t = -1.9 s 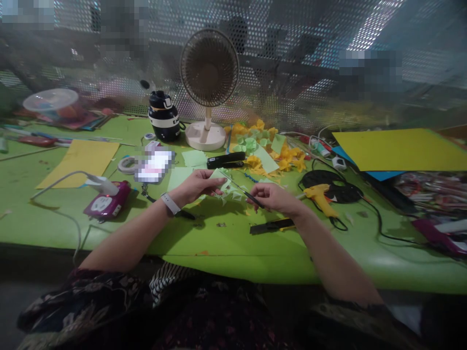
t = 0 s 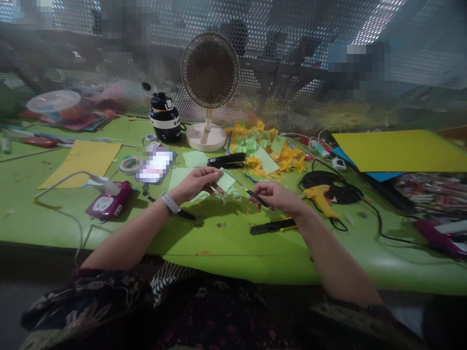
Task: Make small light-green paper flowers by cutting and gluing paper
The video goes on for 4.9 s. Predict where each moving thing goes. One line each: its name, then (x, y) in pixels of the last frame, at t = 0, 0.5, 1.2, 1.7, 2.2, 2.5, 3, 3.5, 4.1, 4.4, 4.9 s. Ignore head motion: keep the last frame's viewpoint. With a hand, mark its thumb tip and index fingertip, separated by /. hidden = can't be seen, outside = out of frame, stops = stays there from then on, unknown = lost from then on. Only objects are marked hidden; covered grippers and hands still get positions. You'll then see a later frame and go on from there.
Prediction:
black-handled scissors: (247, 191) (246, 190) (245, 191) (244, 192) (244, 194) (246, 194) (248, 177) (249, 189) hidden hidden hidden
light-green paper square: (225, 181) (225, 181) (226, 183) (226, 186) (226, 187) (221, 192) (206, 206) stops
thin light-green paper strip: hidden hidden hidden hidden hidden (228, 182) (225, 192) (228, 195) (231, 194) (230, 192) (230, 188)
left hand: (223, 175)/(219, 179) (224, 175)/(221, 179) (225, 176)/(222, 182) (224, 181)/(230, 175) (224, 183)/(231, 177) (221, 183)/(228, 178) (224, 197)/(224, 194) (223, 201)/(224, 201) (222, 198)/(225, 200) (225, 194)/(223, 196) (232, 183)/(226, 203)
right hand: (247, 202)/(254, 199) (246, 201)/(253, 199) (245, 201)/(253, 200) (243, 203)/(251, 202) (242, 203)/(250, 203) (245, 203)/(251, 202) (248, 186)/(255, 187) (249, 193)/(255, 197) (238, 198)/(237, 199) (236, 201)/(235, 203) (240, 193)/(237, 196)

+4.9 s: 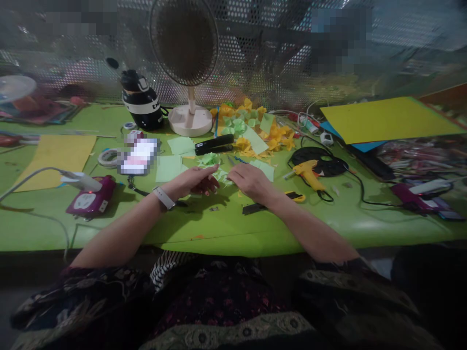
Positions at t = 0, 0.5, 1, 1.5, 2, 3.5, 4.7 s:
thin light-green paper strip: (220, 172) (222, 174) (224, 164) (218, 161) (219, 160) (222, 163) (224, 169)
blue pen-like tool: (242, 160) (242, 160) (245, 160) (233, 163) (230, 166) (232, 171) (234, 177)
left hand: (221, 166)/(217, 187) (223, 173)/(219, 181) (222, 170)/(223, 174) (217, 161)/(221, 161) (217, 161)/(221, 161) (221, 166)/(226, 165) (222, 168)/(225, 168)
right hand: (230, 176)/(228, 179) (243, 159)/(240, 156) (248, 161)/(247, 162) (238, 166)/(233, 163) (235, 171)/(227, 168) (236, 175)/(229, 175) (236, 180)/(227, 180)

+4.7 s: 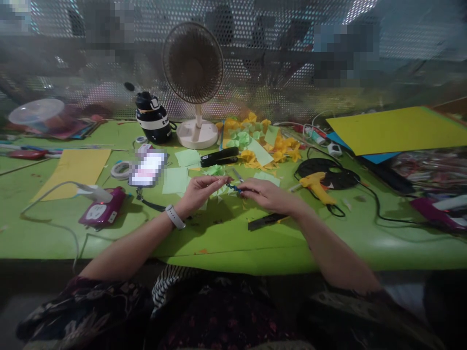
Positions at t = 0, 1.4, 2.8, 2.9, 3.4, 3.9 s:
left hand: (226, 182)/(229, 181) (222, 178)/(226, 178) (220, 176)/(218, 177) (221, 177)/(219, 177) stops
right hand: (240, 193)/(231, 193) (233, 191)/(230, 189) (232, 191)/(227, 185) stops

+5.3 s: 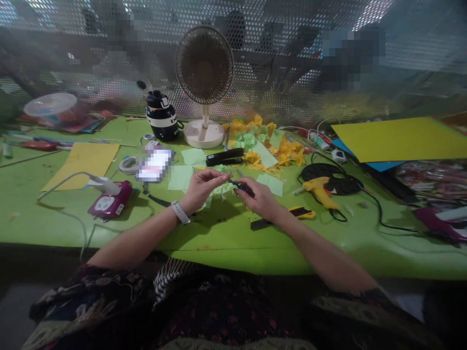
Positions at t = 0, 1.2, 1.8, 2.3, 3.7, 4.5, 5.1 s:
left hand: (229, 178)/(224, 179) (230, 181)/(227, 178) (231, 181)/(225, 181) (231, 181)/(230, 179) (230, 181)/(229, 180) (220, 168)/(219, 169) (228, 178)/(227, 183)
right hand: (235, 191)/(232, 183) (235, 190)/(232, 187) (232, 194)/(230, 186) (236, 188)/(235, 193) (235, 191)/(232, 192) (236, 195)/(235, 195) (235, 190)/(231, 190)

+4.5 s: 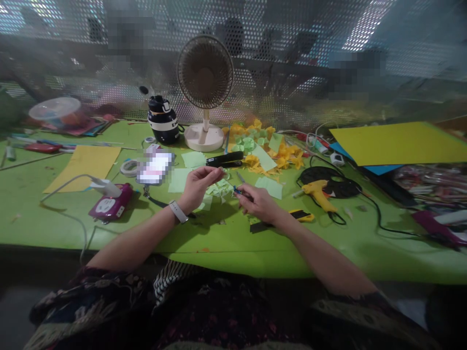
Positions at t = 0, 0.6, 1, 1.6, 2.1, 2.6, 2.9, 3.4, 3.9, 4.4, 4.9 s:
thin light-green paper strip: (224, 173) (231, 185) (234, 182) (240, 186) (236, 172) (235, 172) (235, 172) (234, 173) (232, 182) stops
blue pen-like tool: (243, 193) (245, 184) (245, 187) (256, 182) (244, 182) (242, 184) (242, 184) (242, 185) (244, 190) stops
left hand: (220, 170)/(219, 172) (228, 181)/(227, 186) (230, 185)/(229, 188) (239, 192)/(239, 192) (230, 181)/(230, 181) (231, 182)/(231, 179) (231, 182)/(232, 180) (231, 182)/(230, 181) stops
right hand: (235, 197)/(235, 198) (234, 193)/(231, 193) (230, 196)/(231, 196) (240, 182)/(242, 186) (244, 178)/(244, 190) (240, 184)/(242, 193) (240, 184)/(242, 194) (240, 185)/(243, 194) (238, 188)/(242, 198) (237, 190)/(240, 201) (235, 190)/(235, 194)

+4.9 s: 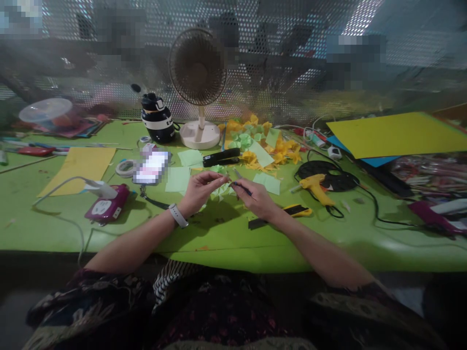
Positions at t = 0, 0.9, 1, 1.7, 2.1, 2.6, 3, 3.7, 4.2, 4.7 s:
blue pen-like tool: (242, 188) (242, 187) (241, 189) (241, 189) (240, 185) (239, 186) (239, 186) (242, 186) (259, 176) (247, 188)
left hand: (225, 181)/(225, 179) (226, 180)/(225, 178) (226, 180)/(223, 180) (227, 183)/(224, 179) (226, 181)/(225, 179) (226, 181)/(224, 179) (227, 183)/(225, 180) (222, 175)/(219, 175) (226, 179)/(222, 180) (230, 189)/(230, 189)
right hand: (232, 187)/(232, 191) (232, 189)/(228, 186) (230, 191)/(228, 184) (230, 190)/(231, 188) (232, 188)/(228, 187) (234, 185)/(230, 186) (236, 186)/(230, 188) (232, 188)/(236, 188) (253, 179)/(253, 177) (235, 190)/(227, 183)

